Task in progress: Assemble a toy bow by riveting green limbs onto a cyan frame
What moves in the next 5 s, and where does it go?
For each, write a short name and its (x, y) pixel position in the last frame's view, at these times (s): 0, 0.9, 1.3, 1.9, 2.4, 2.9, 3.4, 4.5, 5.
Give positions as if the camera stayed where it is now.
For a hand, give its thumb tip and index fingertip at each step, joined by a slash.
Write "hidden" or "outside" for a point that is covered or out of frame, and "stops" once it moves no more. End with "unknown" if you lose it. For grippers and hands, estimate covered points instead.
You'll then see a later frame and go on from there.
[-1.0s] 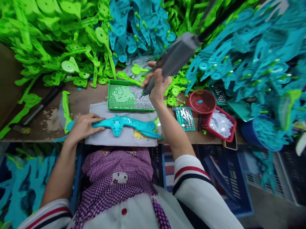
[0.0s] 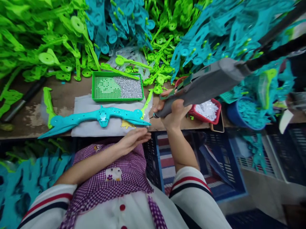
gray electric screwdriver: (203, 87) (167, 92) (165, 96) (161, 100) (148, 58) (48, 37) stops
left hand: (149, 132)/(148, 132) (150, 120)/(152, 122) (152, 121)/(150, 124) (152, 121)/(151, 124) (147, 120)/(148, 124) (136, 120)/(136, 120) (135, 128)/(127, 124) (124, 136)/(120, 132) (124, 137)/(122, 132)
right hand: (178, 100)/(157, 90) (149, 102)/(143, 104) unknown

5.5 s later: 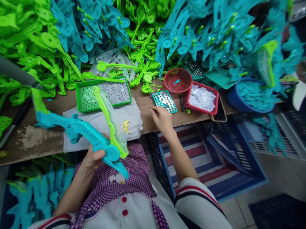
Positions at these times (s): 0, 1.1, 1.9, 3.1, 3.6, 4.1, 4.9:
cyan toy bow with green limbs: (75, 128) (74, 126) (78, 126) (84, 123) (85, 120) (88, 119) (92, 117)
thin metal hand tool: (152, 97) (143, 101) (132, 159) (133, 154) (132, 155) (134, 153) (129, 149)
left hand: (105, 151)/(109, 139) (107, 149)/(107, 139) (102, 139)/(108, 131) (105, 140)/(108, 136) (108, 136)/(110, 128) (106, 135)/(111, 129) (112, 130)/(113, 123)
right hand: (150, 108)/(147, 108) (141, 102)/(145, 101) (134, 158)/(131, 158) (134, 155)/(130, 158) (136, 157)/(131, 155) (138, 155)/(131, 153) (137, 153)/(130, 148)

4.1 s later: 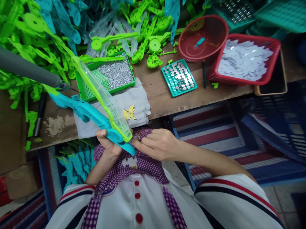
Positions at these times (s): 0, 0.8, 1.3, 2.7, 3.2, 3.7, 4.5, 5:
cyan toy bow with green limbs: (83, 110) (88, 107) (89, 105) (90, 111) (86, 110) (83, 109) (85, 115) (72, 110)
thin metal hand tool: (132, 144) (129, 137) (132, 136) hidden hidden (150, 100) stops
left hand: (104, 124)/(111, 118) (110, 119)/(114, 111) (112, 117)/(114, 109) (128, 121)/(128, 115) (126, 120)/(127, 116) (126, 120)/(128, 113) (132, 114)/(126, 104) (125, 110)/(120, 99)
right hand: (140, 145)/(133, 142) (140, 142)/(133, 137) (141, 141)/(134, 135) (118, 89)/(120, 78) (138, 89)/(144, 80) (157, 100)/(158, 97) (175, 75)/(168, 87) (163, 63)/(160, 82)

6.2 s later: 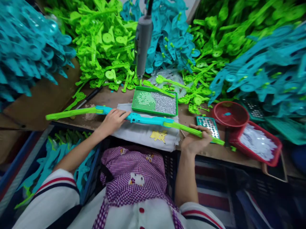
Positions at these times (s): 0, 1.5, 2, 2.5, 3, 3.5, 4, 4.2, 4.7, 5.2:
cyan toy bow with green limbs: (135, 118) (139, 124) (137, 124) (139, 124) (138, 125) (138, 125) (136, 124) stops
small hammer with black handle: (86, 101) (86, 101) (86, 101) (86, 101) (86, 101) (86, 101) (86, 101) (86, 101) (86, 102) (103, 127)
small white strip: hidden hidden hidden (241, 134) (160, 128) (157, 127) hidden hidden hidden hidden
left hand: (125, 121)/(130, 115) (136, 123)/(133, 124) (135, 123)/(132, 123) (137, 123)/(133, 123) (132, 125)/(130, 123) (132, 126)/(129, 123) (127, 126)/(130, 125) (123, 129)/(125, 124) (83, 103)/(83, 103) (94, 128)/(103, 124)
right hand: (205, 133)/(202, 131) (254, 116)/(253, 117) (274, 140)/(269, 138) (238, 129)/(239, 132) (159, 125)/(158, 127) (156, 126)/(155, 128) (170, 115)/(164, 118) (147, 131)/(147, 125) (133, 149)/(129, 149) (154, 158)/(147, 145)

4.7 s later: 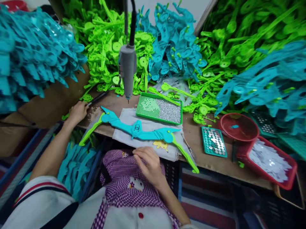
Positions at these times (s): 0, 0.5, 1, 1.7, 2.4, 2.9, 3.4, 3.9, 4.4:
cyan toy bow with green limbs: (137, 129) (137, 129) (137, 129) (136, 129) (135, 129) (136, 130) (143, 126) (145, 126) (140, 126)
small hammer with black handle: (92, 102) (106, 129) (173, 169) (179, 161) (193, 164) (184, 160) (202, 172) (122, 130) (113, 129)
left hand: (89, 103)/(89, 103) (97, 129)/(107, 125) (140, 144)/(150, 144) (147, 139)/(153, 132) (148, 139)/(153, 132) (150, 139)/(153, 132) (154, 137)/(158, 130) (90, 137)/(91, 136) (93, 136)/(96, 139)
right hand: (135, 153)/(130, 153) (156, 166)/(150, 151) (169, 163)/(163, 161) (179, 158)/(171, 164) (192, 164)/(183, 163) (185, 159)/(180, 167) (197, 168)/(186, 171) (120, 133)/(121, 135) (111, 131)/(115, 131)

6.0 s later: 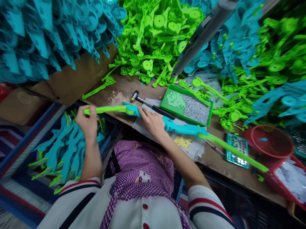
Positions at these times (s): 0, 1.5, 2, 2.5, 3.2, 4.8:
cyan toy bow with green limbs: (166, 124) (162, 125) (162, 126) (170, 119) (182, 124) (184, 129)
small hammer with black handle: (151, 106) (138, 119) (151, 105) (150, 108) stops
left hand: (91, 107)/(91, 109) (112, 122)/(111, 128) (98, 121)/(100, 120) (87, 86)/(99, 91) (106, 103)/(107, 102) (114, 104)/(113, 107)
right hand: (142, 118)/(137, 109) (134, 121)/(136, 123) (144, 103)/(146, 102) (142, 115)/(140, 109) (132, 134)/(129, 132) (263, 151)/(254, 146)

